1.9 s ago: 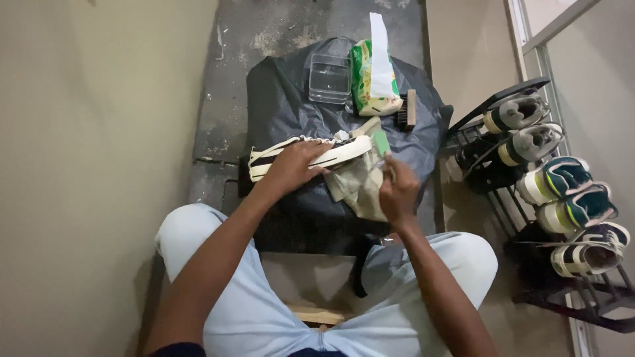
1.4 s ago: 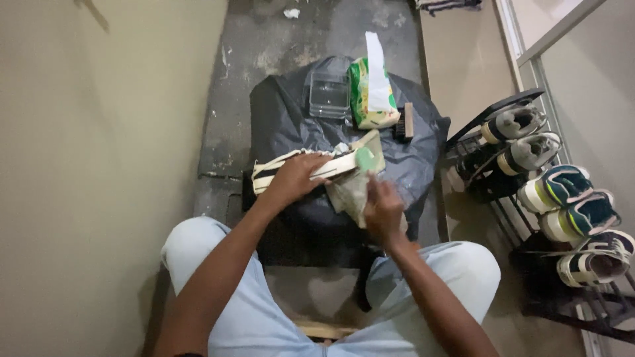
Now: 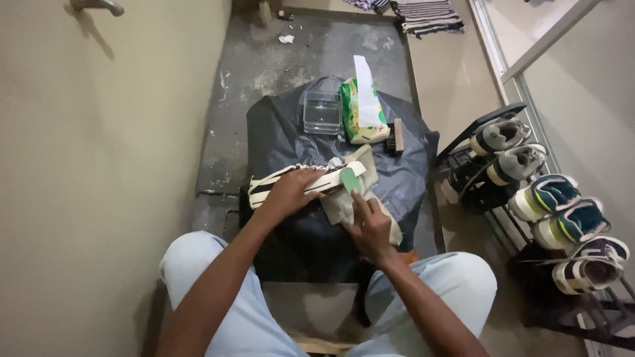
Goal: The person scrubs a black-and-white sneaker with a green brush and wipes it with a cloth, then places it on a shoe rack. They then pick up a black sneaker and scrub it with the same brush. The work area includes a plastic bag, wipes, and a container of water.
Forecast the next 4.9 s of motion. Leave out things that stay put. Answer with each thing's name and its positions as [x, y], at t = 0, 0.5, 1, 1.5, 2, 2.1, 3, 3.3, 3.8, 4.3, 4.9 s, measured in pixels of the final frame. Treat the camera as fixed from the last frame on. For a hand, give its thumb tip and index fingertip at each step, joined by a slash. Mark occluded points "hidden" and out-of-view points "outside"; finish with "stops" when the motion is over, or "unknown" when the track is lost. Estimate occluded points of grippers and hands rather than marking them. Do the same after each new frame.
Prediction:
green brush: [353, 187] [360, 183] [346, 188] [354, 182] [363, 178] [365, 176] [371, 172] [385, 172] [362, 178] [350, 186] [339, 193]
right hand: [356, 205]/[352, 193] [363, 198]/[363, 181] [343, 200]/[346, 188] [352, 189]/[354, 188] [361, 180]/[361, 182] [364, 178]/[363, 180] [370, 174]/[370, 176] [382, 174]/[382, 174] [361, 185]/[363, 184] [346, 195]/[350, 195] [337, 202]/[338, 198]

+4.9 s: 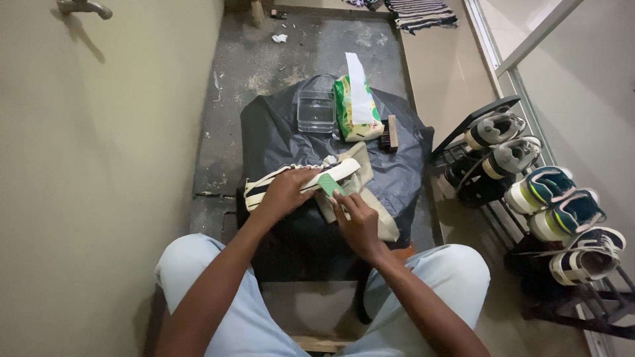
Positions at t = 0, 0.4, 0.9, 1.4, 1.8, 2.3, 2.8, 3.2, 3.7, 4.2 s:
green brush: [334, 191] [335, 181] [353, 173] [361, 170] [368, 169] [362, 183] [363, 169] stops
right hand: [332, 201]/[333, 196] [333, 189]/[336, 189] [352, 177]/[352, 183] [363, 170]/[361, 176] [366, 169]/[367, 179] [364, 181]/[363, 185] [363, 168]/[361, 176] [368, 172]/[366, 181] [365, 170]/[364, 174] [367, 171]/[366, 179]

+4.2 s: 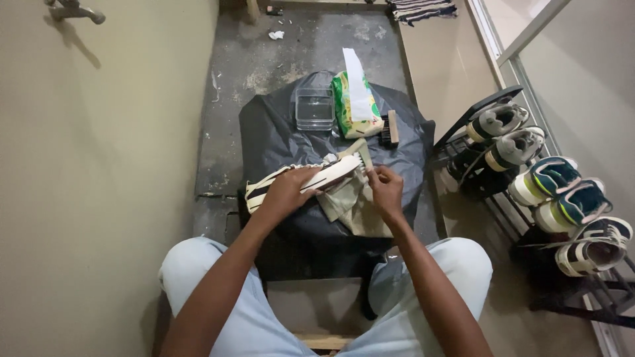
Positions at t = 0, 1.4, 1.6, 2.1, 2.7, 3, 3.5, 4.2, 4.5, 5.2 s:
black-and-white sneaker: [302, 181] [301, 181] [301, 181] [300, 181] [300, 184] [312, 182] [316, 194] [309, 197] [305, 200] [303, 197]
green brush: [368, 165] [369, 169] [367, 165] [362, 164] [371, 166] [382, 165] [357, 177] [369, 179] [318, 193] [333, 180]
left hand: [316, 193]/[322, 169] [317, 192]/[321, 168] [317, 191]/[321, 169] [317, 192]/[321, 169] [347, 177]/[342, 160] [340, 177]/[338, 150] [344, 198]/[330, 167] [332, 207]/[311, 164] [332, 211]/[291, 147] [309, 206]/[308, 173]
right hand: [368, 168]/[367, 176] [367, 173]/[369, 174] [365, 173]/[366, 173] [362, 166]/[361, 168] [371, 168]/[371, 170] [383, 171]/[384, 174] [355, 191]/[356, 185] [365, 191]/[365, 188] [324, 202]/[322, 202] [335, 187]/[335, 191]

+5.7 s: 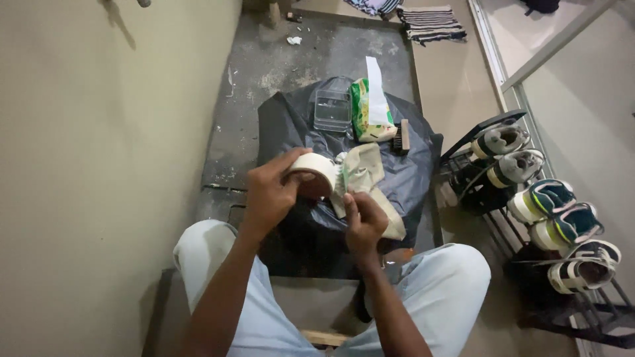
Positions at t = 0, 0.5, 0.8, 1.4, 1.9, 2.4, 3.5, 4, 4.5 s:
black-and-white sneaker: [314, 177] [320, 168] [343, 174] [337, 175] [333, 174] [331, 174] [327, 176] [332, 175] [327, 176]
green brush: [345, 186] [375, 170] [377, 167] [356, 184] [343, 180] [374, 196] [347, 195] [325, 190] [363, 197]
left hand: [311, 173]/[310, 151] [300, 162]/[305, 139] [325, 166]/[330, 145] [312, 174]/[316, 154] [307, 174]/[304, 153] [304, 175]/[302, 155] [287, 174]/[296, 157] [285, 181]/[301, 159] [286, 180]/[297, 161]
right hand: [346, 195]/[343, 204] [375, 179]/[372, 184] [378, 177]/[376, 180] [354, 191]/[350, 197] [342, 186]/[341, 193] [371, 201]/[370, 205] [344, 206]/[346, 207] [318, 196]/[318, 200] [361, 206]/[360, 208]

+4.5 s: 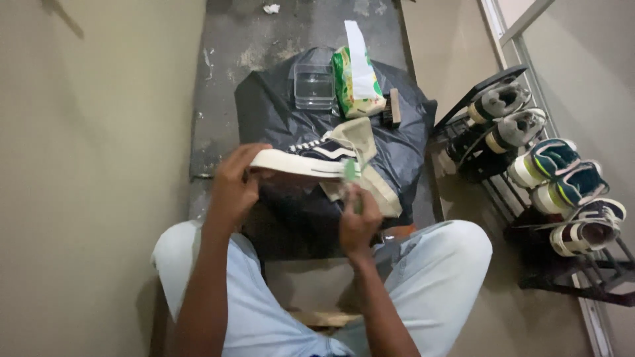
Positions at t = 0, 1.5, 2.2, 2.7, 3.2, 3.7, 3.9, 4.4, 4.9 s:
black-and-white sneaker: [308, 162] [293, 167] [293, 166] [293, 163] [290, 165] [317, 164] [328, 161] [307, 171] [303, 173]
green brush: [352, 178] [329, 189] [357, 183] [381, 170] [375, 160] [380, 159] [377, 158] [399, 145] [395, 153]
beige cloth: [368, 171] [368, 171] [368, 171] [368, 171] [368, 171] [368, 171] [368, 171] [368, 171] [353, 173]
left hand: [264, 170]/[273, 149] [295, 187]/[295, 160] [292, 183]/[294, 162] [293, 183]/[295, 158] [332, 170]/[332, 144] [321, 160]/[339, 144] [317, 170]/[332, 166] [314, 202]/[315, 205] [312, 209]/[313, 194]
right hand: [351, 188]/[350, 190] [333, 185]/[335, 183] [368, 179]/[370, 181] [385, 172]/[388, 167] [368, 156]/[369, 146] [372, 175]/[388, 174] [372, 178]/[385, 166] [392, 161]/[398, 161] [360, 150]/[365, 141]

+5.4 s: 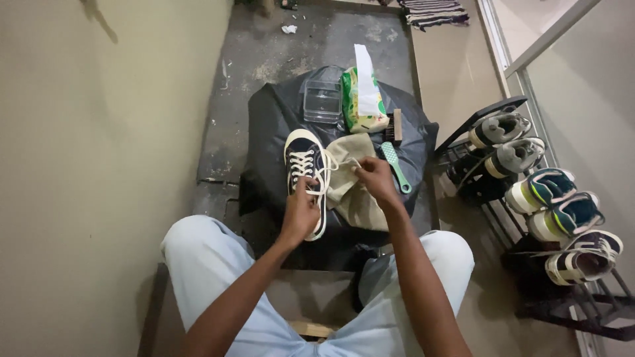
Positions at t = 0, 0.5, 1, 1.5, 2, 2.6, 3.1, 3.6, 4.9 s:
black-and-white sneaker: [306, 180] [305, 181] [307, 182] [305, 184] [306, 180] [318, 190] [307, 189] [304, 189] [303, 193]
beige cloth: [354, 182] [353, 183] [354, 183] [352, 184] [351, 181] [360, 179] [348, 172] [333, 187] [336, 203]
left hand: [313, 207]/[315, 184] [317, 203]/[315, 167] [316, 213]/[325, 206] [297, 231]/[313, 212] [327, 205]/[310, 170] [311, 206]/[315, 192] [297, 202]/[302, 190] [299, 197]/[295, 181] [292, 198]/[290, 195]
right hand: [354, 170]/[352, 164] [363, 166]/[362, 162] [365, 166]/[364, 164] [362, 163]/[360, 158] [355, 161]/[353, 159] [378, 150]/[377, 148] [318, 164]/[313, 146] [317, 197]/[306, 186] [372, 174]/[366, 171]

